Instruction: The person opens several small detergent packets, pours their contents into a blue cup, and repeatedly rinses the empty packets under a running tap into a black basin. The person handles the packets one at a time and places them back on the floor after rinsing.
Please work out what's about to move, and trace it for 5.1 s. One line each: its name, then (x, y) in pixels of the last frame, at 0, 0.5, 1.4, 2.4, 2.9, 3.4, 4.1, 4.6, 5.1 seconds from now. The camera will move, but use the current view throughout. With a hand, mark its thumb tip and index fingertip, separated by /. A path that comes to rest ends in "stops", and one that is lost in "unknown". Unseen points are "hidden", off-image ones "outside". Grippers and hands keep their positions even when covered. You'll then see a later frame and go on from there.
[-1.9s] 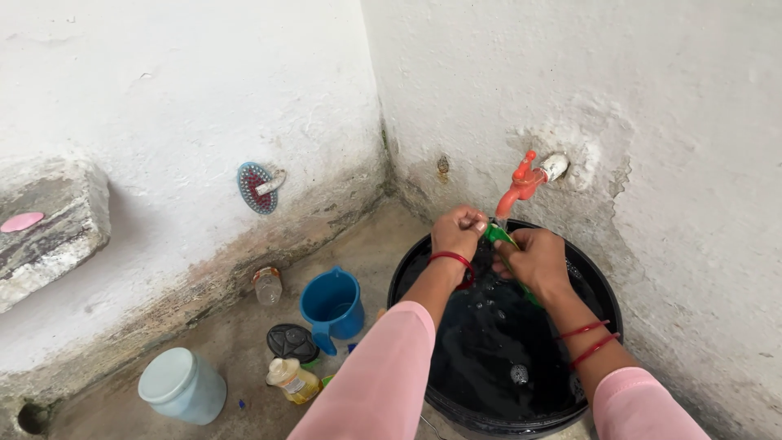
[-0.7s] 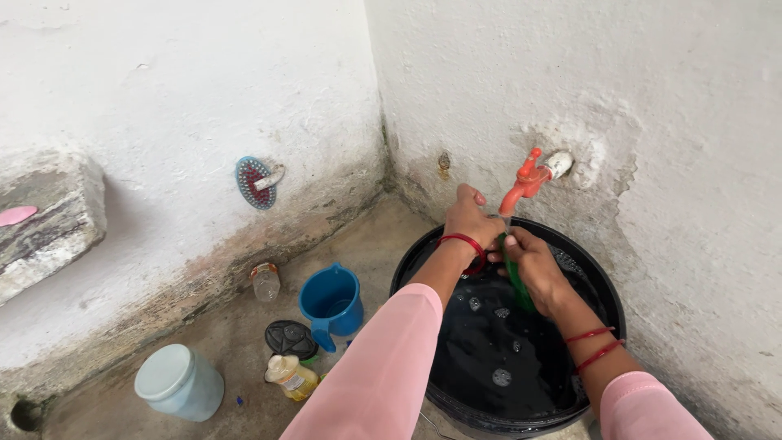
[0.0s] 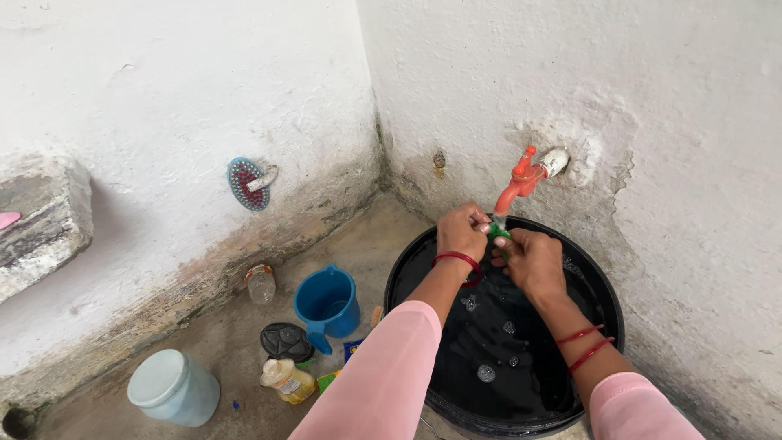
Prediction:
small green and yellow detergent packet: (501, 237) (501, 236) (501, 237) (511, 264) (505, 264) (508, 276) (490, 269) (498, 272) (489, 271)
left hand: (485, 227)/(485, 223) (485, 225)/(486, 220) (488, 226)/(486, 221) (491, 226)/(494, 221) (484, 216)/(476, 212) (501, 225)/(498, 227) (500, 227)/(500, 226) (500, 227)/(495, 233) (506, 231)/(500, 232)
right hand: (498, 240)/(495, 243) (498, 240)/(499, 247) (499, 229)/(511, 247) (506, 242)/(505, 234) (495, 240)/(504, 240) (504, 248)/(511, 234) stops

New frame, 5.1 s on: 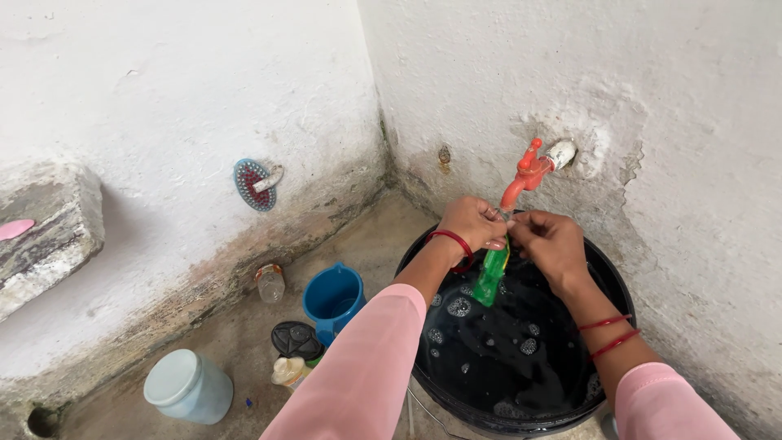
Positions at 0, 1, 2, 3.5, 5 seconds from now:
small green and yellow detergent packet: (492, 266) (507, 270) (490, 254) (480, 268) (476, 284)
right hand: (511, 226)/(510, 226) (519, 218)/(515, 226) (510, 232)/(507, 233) (509, 225)/(504, 231) (502, 241)/(498, 246)

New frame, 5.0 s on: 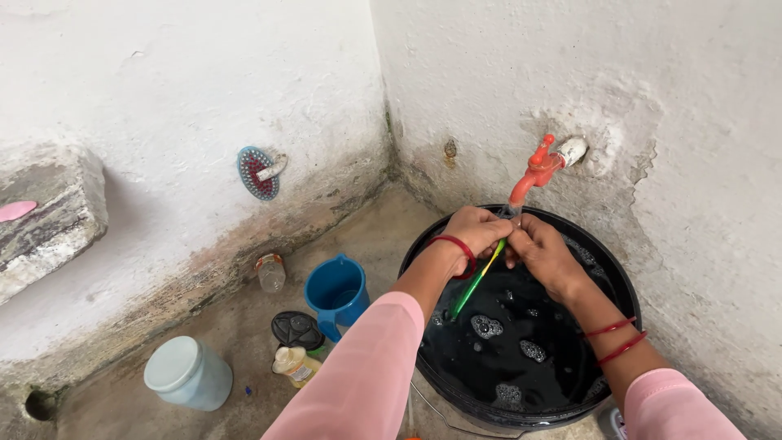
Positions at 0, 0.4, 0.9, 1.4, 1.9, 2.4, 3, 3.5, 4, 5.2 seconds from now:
small green and yellow detergent packet: (480, 276) (484, 273) (492, 263) (504, 250) (485, 244) (481, 240) (487, 259) (502, 284) (500, 304) (512, 288)
left hand: (509, 228)/(504, 235) (504, 226)/(499, 226) (485, 224)/(486, 216) (485, 229)/(480, 234) (470, 212)/(458, 236) (457, 212)/(454, 212) (459, 226)/(464, 218) (467, 257)/(469, 251) (473, 260)/(465, 261) (480, 257)/(478, 249)
right hand: (507, 233)/(503, 238) (514, 225)/(503, 233) (503, 237)/(496, 225) (496, 240)/(490, 232) (483, 242)/(476, 246) (491, 264)/(485, 263) (487, 262)/(479, 248) (484, 276)/(496, 278) (480, 281)/(488, 277) (502, 272)/(512, 258)

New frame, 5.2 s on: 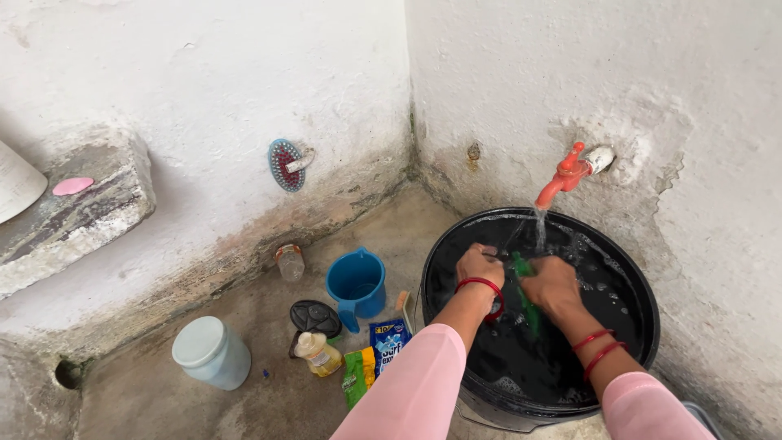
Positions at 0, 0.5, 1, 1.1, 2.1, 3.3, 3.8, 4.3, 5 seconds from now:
small green and yellow detergent packet: (527, 293) (522, 280) (534, 267) (538, 266) (541, 252) (543, 244) stops
left hand: (497, 261)/(495, 253) (525, 248)/(519, 246) (537, 244)/(541, 243) (542, 242)/(542, 239) (530, 223)/(535, 226) (529, 218)/(535, 226) (526, 223)/(538, 224) (527, 221)/(533, 223) (530, 217)/(533, 217)
right hand: (518, 277)/(527, 265) (520, 268)/(527, 260) (533, 262)/(542, 262) (536, 261)/(549, 264) (537, 250)/(536, 255) (539, 247)/(547, 255) (537, 248)/(547, 254) stops

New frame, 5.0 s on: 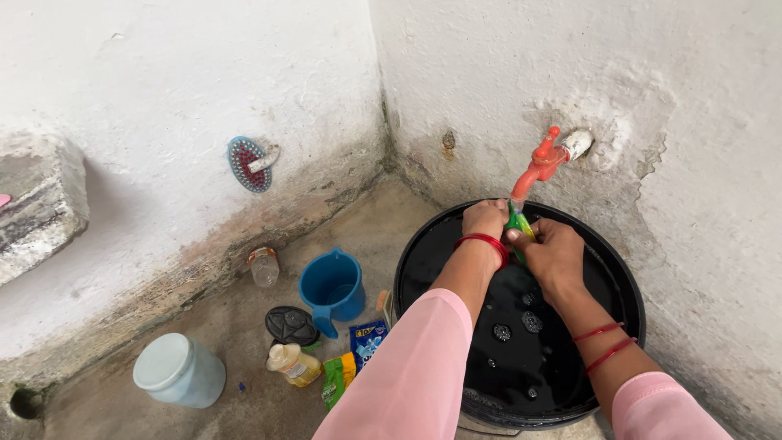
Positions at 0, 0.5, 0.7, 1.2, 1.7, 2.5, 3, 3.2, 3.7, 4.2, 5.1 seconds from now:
right hand: (512, 234)/(520, 241) (511, 232)/(517, 238) (515, 229)/(515, 236) (515, 229)/(513, 237) (516, 229)/(515, 236) (516, 227)/(513, 234) (520, 229)/(514, 233) (512, 235)/(510, 232) (515, 255)/(517, 244) (515, 235)/(517, 239) (515, 228)/(511, 233)

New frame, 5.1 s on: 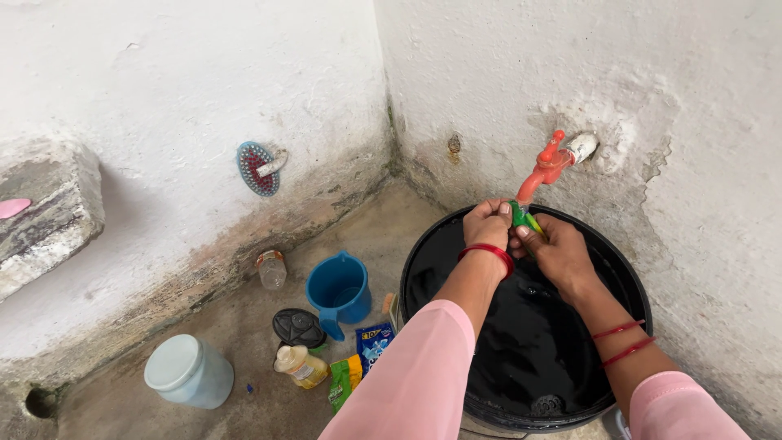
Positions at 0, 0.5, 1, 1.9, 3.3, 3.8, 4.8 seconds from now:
small green and yellow detergent packet: (524, 222) (524, 226) (524, 226) (525, 225) (526, 225) (512, 217) (331, 294)
left hand: (508, 204)/(516, 207) (507, 204)/(513, 205) (508, 204)/(515, 204) (509, 203)/(516, 203) (508, 204)/(517, 201) (473, 203)/(480, 195) (320, 269)/(324, 274)
right hand: (517, 230)/(514, 234) (516, 235)/(529, 236) (515, 236)/(526, 236) (515, 236)/(527, 232) (512, 233)/(527, 235) (496, 227)/(505, 235) (353, 316)/(341, 286)

